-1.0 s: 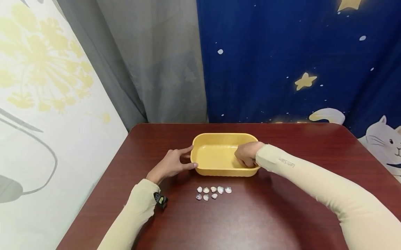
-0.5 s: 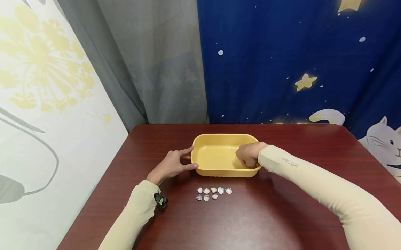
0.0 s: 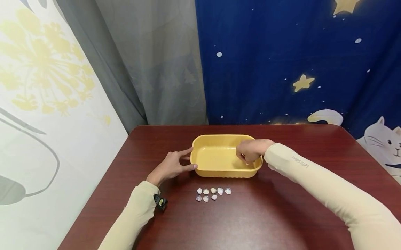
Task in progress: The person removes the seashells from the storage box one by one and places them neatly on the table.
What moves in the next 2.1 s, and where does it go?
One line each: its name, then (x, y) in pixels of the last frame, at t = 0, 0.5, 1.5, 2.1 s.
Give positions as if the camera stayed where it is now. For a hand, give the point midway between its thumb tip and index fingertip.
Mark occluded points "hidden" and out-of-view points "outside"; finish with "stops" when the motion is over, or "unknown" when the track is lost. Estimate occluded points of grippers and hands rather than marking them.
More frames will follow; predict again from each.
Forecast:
right hand: (247, 161) (247, 161) (233, 172) unknown

